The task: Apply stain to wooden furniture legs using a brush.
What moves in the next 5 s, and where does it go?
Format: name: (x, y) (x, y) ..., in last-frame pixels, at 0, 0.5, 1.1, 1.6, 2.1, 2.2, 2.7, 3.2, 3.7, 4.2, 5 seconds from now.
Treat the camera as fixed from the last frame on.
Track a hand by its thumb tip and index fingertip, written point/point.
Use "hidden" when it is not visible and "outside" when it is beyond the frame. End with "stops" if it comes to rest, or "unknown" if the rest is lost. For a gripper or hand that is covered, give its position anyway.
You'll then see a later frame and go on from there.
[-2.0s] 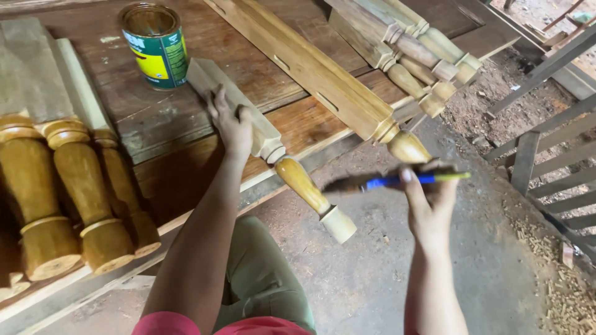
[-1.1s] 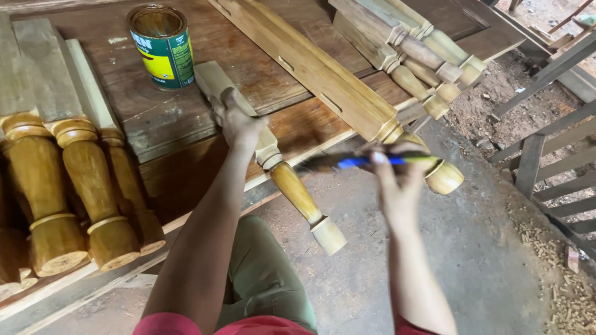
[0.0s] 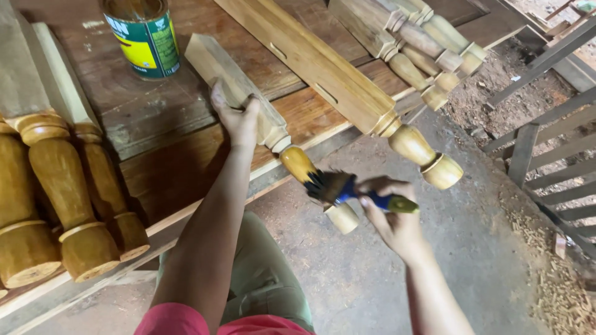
turned wooden furniture leg: (270, 131) (274, 132) (274, 133) (270, 131) (259, 143) (259, 144) (261, 142) (269, 130) (263, 125) (260, 118) (258, 120)
blue-handled paintbrush: (356, 192) (405, 203) (390, 201) (413, 198) (407, 211) (390, 200) (350, 186) (350, 171) (382, 169) (373, 175) (348, 154)
left hand: (254, 98)/(219, 79) (257, 100)/(223, 82) (256, 102)/(224, 83) (249, 97)/(218, 81) (262, 99)/(216, 70) (268, 103)/(221, 71) (267, 101)/(224, 69) (263, 86)/(220, 63) (245, 82)/(217, 67) (238, 78)/(205, 64) (232, 82)/(202, 67)
right hand: (364, 198)/(382, 192) (444, 183)/(445, 182) (409, 190)/(420, 180) (436, 190)/(447, 184) (429, 206)/(438, 198) (412, 196)/(420, 190) (369, 180)/(387, 173) (367, 167)/(388, 160) (399, 163)/(417, 158) (389, 169)/(406, 163) (367, 150)/(380, 151)

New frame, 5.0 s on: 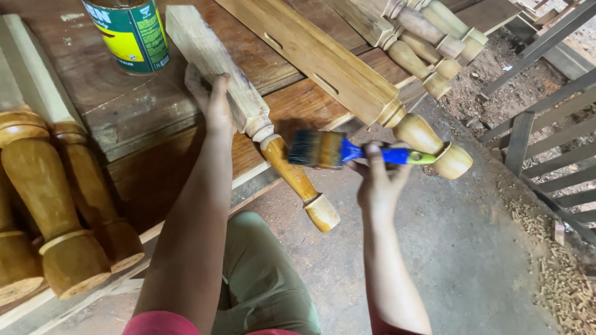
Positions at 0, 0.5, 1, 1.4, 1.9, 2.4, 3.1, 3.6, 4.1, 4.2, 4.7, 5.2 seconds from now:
turned wooden furniture leg: (254, 118) (253, 118) (255, 122) (256, 121) (254, 121) (255, 120) (253, 122) (251, 124) (247, 124) stops
blue-handled paintbrush: (355, 152) (380, 183) (381, 202) (402, 196) (389, 196) (367, 202) (379, 194) (378, 198) (382, 205) (388, 200) (372, 187) (370, 186)
left hand: (225, 77)/(192, 61) (223, 77)/(191, 60) (226, 79)/(193, 64) (227, 79)/(192, 61) (228, 80)/(194, 63) (225, 79)/(197, 60) (224, 80)/(195, 62) (215, 82)/(193, 62) (210, 72)/(194, 61) (212, 73)/(194, 61) (212, 67)/(201, 50) (215, 69)/(208, 51)
right hand: (375, 147)/(390, 148) (395, 175)/(411, 175) (400, 191)/(417, 179) (419, 185)/(436, 175) (402, 183)/(423, 170) (385, 190)/(389, 185) (396, 178)/(409, 182) (399, 184)/(407, 196) (405, 192)/(419, 204) (407, 189)/(421, 199) (382, 170)/(402, 172) (382, 168)/(399, 172)

